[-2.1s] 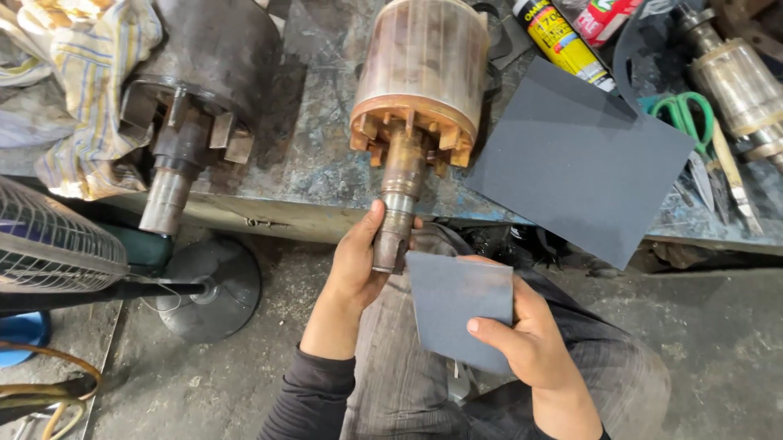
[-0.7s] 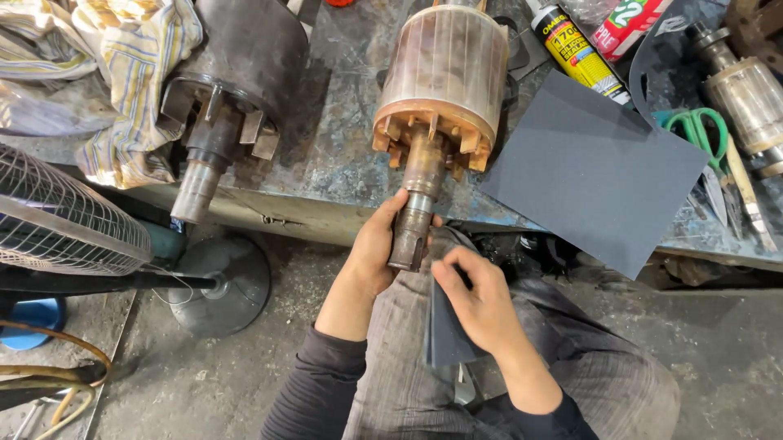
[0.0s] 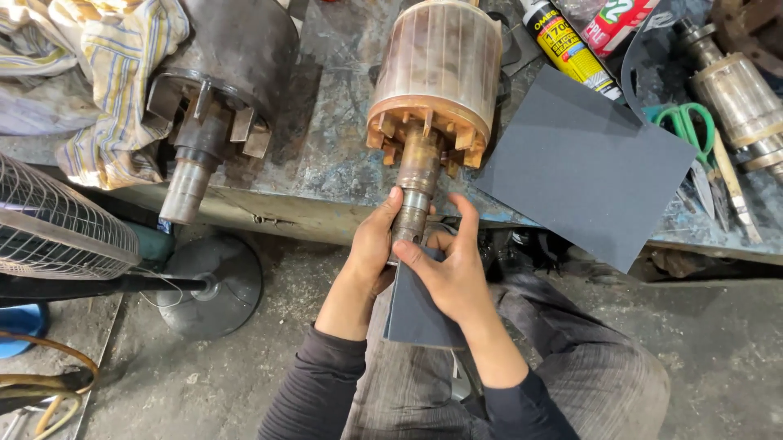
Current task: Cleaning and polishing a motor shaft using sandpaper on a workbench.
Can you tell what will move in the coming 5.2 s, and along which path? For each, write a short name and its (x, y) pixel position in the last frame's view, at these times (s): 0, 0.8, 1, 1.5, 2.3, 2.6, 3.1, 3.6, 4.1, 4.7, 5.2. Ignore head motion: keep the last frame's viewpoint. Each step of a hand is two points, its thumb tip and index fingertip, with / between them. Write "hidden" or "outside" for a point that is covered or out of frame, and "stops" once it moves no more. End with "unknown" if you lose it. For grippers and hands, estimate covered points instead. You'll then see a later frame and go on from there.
motor rotor with copper-colored end ring: (433, 94) (431, 93) (434, 95) (435, 96) (430, 92) (432, 91) (432, 93) (429, 93) (438, 91) (439, 91) (414, 81)
small folded gray sandpaper: (418, 306) (404, 319) (415, 288) (420, 300) (427, 286) (429, 287) (421, 288) (405, 296) (425, 312) (404, 295) (446, 313)
left hand: (402, 181)/(420, 204) (407, 169)/(432, 189) (404, 181)/(431, 200) (399, 188)/(421, 198) (438, 161)/(411, 144) (445, 160)/(414, 140) (443, 163)/(412, 142) (446, 161)/(410, 143) (452, 164)/(415, 142) (453, 182)/(427, 165) (410, 186)/(406, 164)
right hand: (399, 246)/(451, 201) (381, 263)/(428, 212) (380, 223)/(432, 175) (369, 243)/(422, 186) (392, 216)/(409, 185) (399, 219)/(418, 185) (408, 219)/(431, 207) (387, 246)/(426, 203) (378, 280)/(390, 235) (420, 243)/(418, 237) (449, 255)/(437, 272)

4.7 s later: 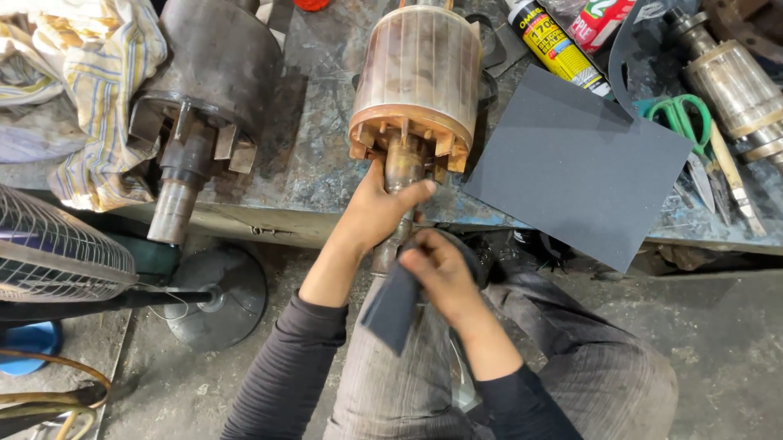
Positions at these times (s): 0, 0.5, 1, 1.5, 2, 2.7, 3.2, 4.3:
motor rotor with copper-colored end ring: (416, 98) (389, 90) (382, 88) (381, 89) (369, 88) stops
small folded gray sandpaper: (394, 303) (435, 321) (348, 298) (347, 298) (354, 304) (324, 342) (328, 297) (352, 292)
left hand: (435, 189)/(410, 172) (391, 195)/(388, 172) (389, 185)/(372, 154) (389, 184)/(370, 148) (380, 179)/(358, 150) (381, 182)/(364, 153) (377, 180)/(364, 159) (384, 175)/(368, 158)
right hand: (407, 251)/(407, 244) (435, 262)/(424, 280) (344, 232)/(346, 240) (349, 242)/(349, 241) (330, 262)/(329, 234) (294, 300)/(306, 300) (328, 243)/(332, 222) (339, 232)/(331, 217)

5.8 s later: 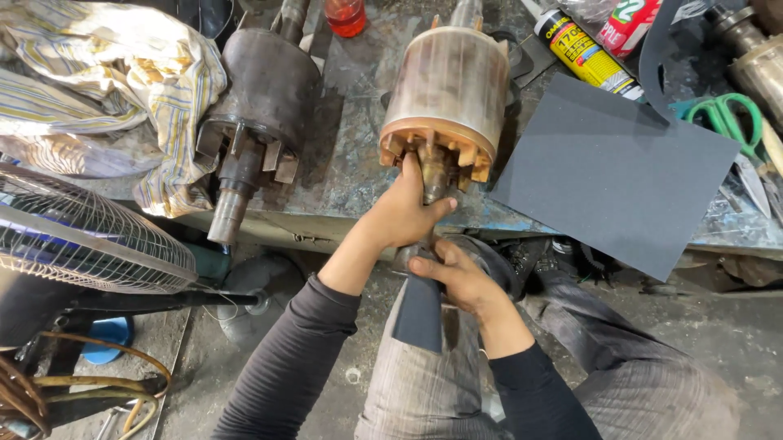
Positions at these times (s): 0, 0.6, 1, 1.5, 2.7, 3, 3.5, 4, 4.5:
motor rotor with copper-colored end ring: (444, 108) (447, 107) (444, 105) (471, 110) (521, 114) (524, 111) (522, 105) (524, 106) (526, 112)
small folded gray sandpaper: (420, 308) (419, 314) (435, 301) (521, 298) outside outside (707, 143) (670, 212) (601, 248)
large gray sandpaper sheet with tan backing: (615, 174) (615, 174) (615, 174) (615, 174) outside outside outside (782, 10) (782, 10)
left hand: (460, 200)/(416, 151) (448, 188)/(415, 150) (437, 193)/(408, 156) (472, 213)/(436, 159) (511, 225)/(487, 162) (514, 224)/(490, 162) (513, 225)/(489, 161) (520, 226)/(492, 158) (494, 224)/(494, 192)
right hand: (400, 255)/(402, 242) (398, 252)/(400, 248) (455, 246)/(441, 255) (548, 271)/(532, 263) outside outside outside/(780, 75) (699, 134)/(719, 119) (667, 237)/(630, 211)

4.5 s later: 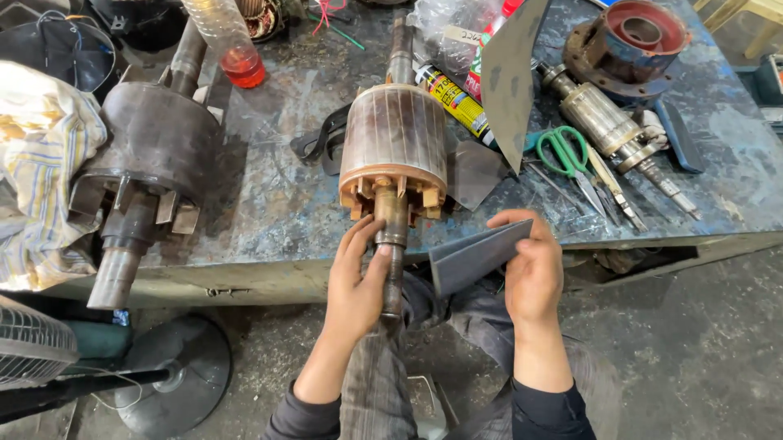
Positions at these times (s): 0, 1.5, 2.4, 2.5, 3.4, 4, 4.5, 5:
small folded gray sandpaper: (477, 257) (392, 262) (391, 235) (391, 233) (391, 235) (391, 240) stops
left hand: (387, 247)/(385, 219) (360, 249)/(351, 227) (407, 257)/(369, 202) (402, 261)/(370, 203) (407, 245)/(387, 186) (412, 254)/(384, 187) (393, 267)/(383, 205) (391, 276)/(383, 206)
right hand: (520, 240)/(493, 222) (423, 235)/(412, 222) (381, 253)/(411, 206) (382, 259)/(388, 218) (376, 249)/(391, 202) (382, 254)/(395, 205) (391, 258)/(384, 222) (392, 264)/(387, 224)

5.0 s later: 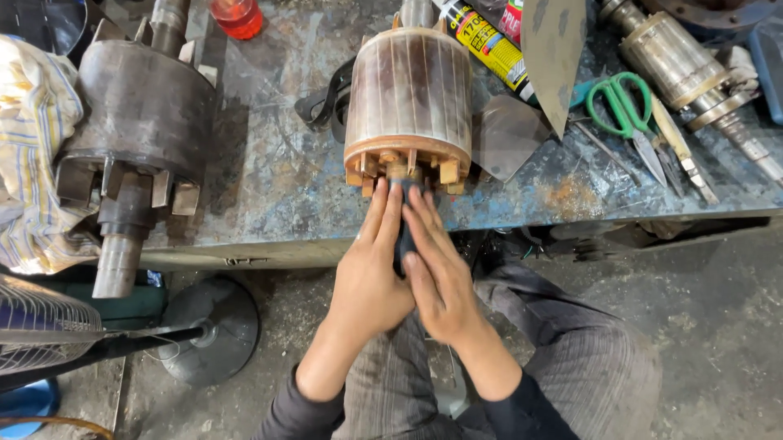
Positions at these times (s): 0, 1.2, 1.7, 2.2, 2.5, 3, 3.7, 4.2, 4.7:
left hand: (408, 266)/(398, 185) (419, 236)/(403, 164) (412, 242)/(402, 166) (410, 266)/(405, 185) (412, 233)/(402, 167) (414, 247)/(409, 173) (417, 263)/(403, 188) (405, 263)/(402, 170) (411, 250)/(397, 167)
right hand: (409, 256)/(402, 209) (416, 223)/(409, 183) (409, 230)/(404, 186) (409, 256)/(404, 207) (412, 225)/(405, 183) (418, 239)/(412, 191) (415, 268)/(413, 209) (403, 258)/(412, 197) (406, 239)/(409, 181)

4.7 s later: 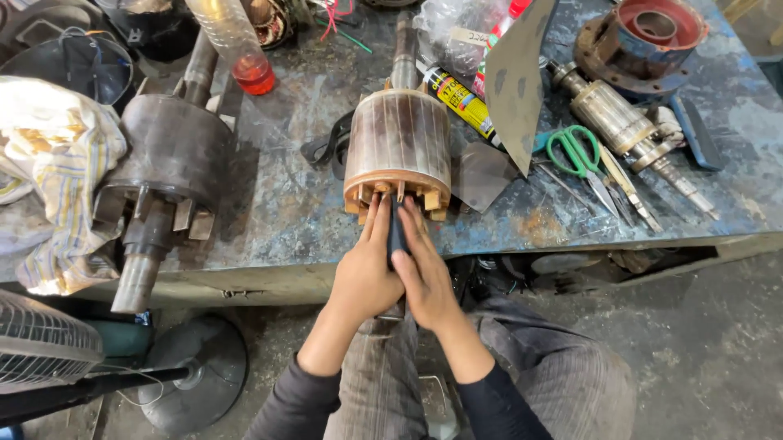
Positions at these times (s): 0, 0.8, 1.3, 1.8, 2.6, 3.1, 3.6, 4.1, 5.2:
small folded gray sandpaper: (396, 238) (398, 244) (396, 241) (395, 239) (399, 265) (397, 263) (400, 265) (400, 252) (400, 238)
left hand: (400, 265)/(389, 196) (401, 277)/(392, 201) (400, 268)/(393, 196) (407, 253)/(388, 193) (405, 296)/(395, 226) (404, 302)/(396, 225) (407, 301)/(397, 227) (406, 282)/(393, 215) (407, 262)/(398, 197)
right hand: (396, 252)/(398, 207) (399, 264)/(401, 219) (399, 260)/(401, 216) (400, 251)/(401, 210) (408, 291)/(409, 246) (405, 289)/(403, 245) (408, 289)/(406, 244) (409, 275)/(408, 231) (409, 252)/(409, 214)

